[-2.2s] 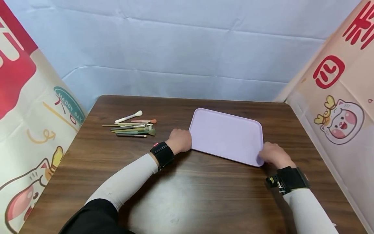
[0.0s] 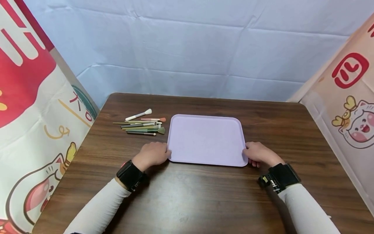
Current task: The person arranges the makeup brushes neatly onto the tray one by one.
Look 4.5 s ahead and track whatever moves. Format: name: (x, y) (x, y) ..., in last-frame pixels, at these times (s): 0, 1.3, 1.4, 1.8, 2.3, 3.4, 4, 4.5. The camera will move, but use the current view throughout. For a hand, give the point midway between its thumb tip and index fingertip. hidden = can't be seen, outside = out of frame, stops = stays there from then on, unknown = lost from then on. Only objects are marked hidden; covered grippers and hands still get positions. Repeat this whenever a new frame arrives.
slim dark makeup brush: (141, 133) (141, 133) (141, 133) (146, 134) (147, 136) (161, 132) (178, 130) (187, 130)
left hand: (172, 151) (148, 136) (148, 136) (148, 135) (148, 138) (162, 135) (179, 131) (189, 132)

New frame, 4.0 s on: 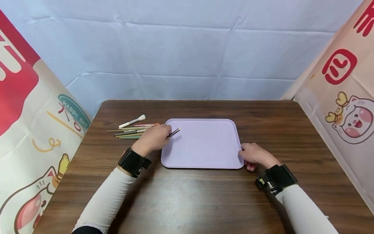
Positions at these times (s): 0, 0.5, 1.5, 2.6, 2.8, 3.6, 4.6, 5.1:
slim dark makeup brush: (171, 135) (180, 135) (200, 140) (226, 142) (229, 142) (233, 145) stops
left hand: (173, 136) (183, 136) (204, 139) (229, 141) (231, 142) (235, 143) stops

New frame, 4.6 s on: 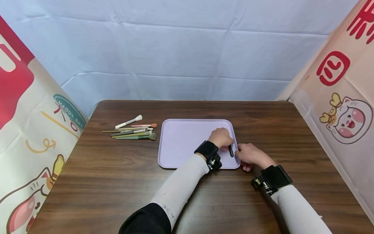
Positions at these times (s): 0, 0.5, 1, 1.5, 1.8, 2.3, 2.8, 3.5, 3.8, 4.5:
left hand: (233, 144) (233, 144) (233, 144) (233, 143) (230, 138) (219, 127) (206, 129) (180, 128) (168, 128) (151, 135)

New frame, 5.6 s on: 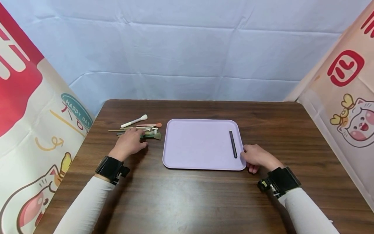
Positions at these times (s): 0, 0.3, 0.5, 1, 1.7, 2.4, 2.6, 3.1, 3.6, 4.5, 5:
large green makeup brush: (146, 136) (146, 137) (146, 138) (148, 140) (157, 139) (170, 139) (175, 140) (187, 141) (198, 141) (211, 142) (217, 142)
left hand: (150, 139) (149, 139) (148, 142) (148, 143) (160, 142) (173, 139) (178, 140) (191, 141) (202, 140) (215, 142) (221, 143)

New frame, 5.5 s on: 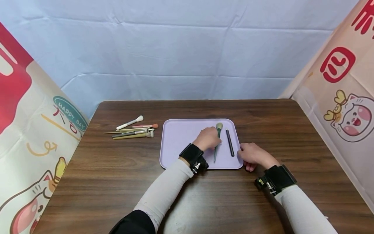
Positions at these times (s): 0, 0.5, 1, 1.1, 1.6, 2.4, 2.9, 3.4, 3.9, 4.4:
left hand: (222, 142) (223, 139) (224, 139) (225, 139) (224, 138) (224, 136) (224, 136) (223, 136) (213, 133) (204, 132)

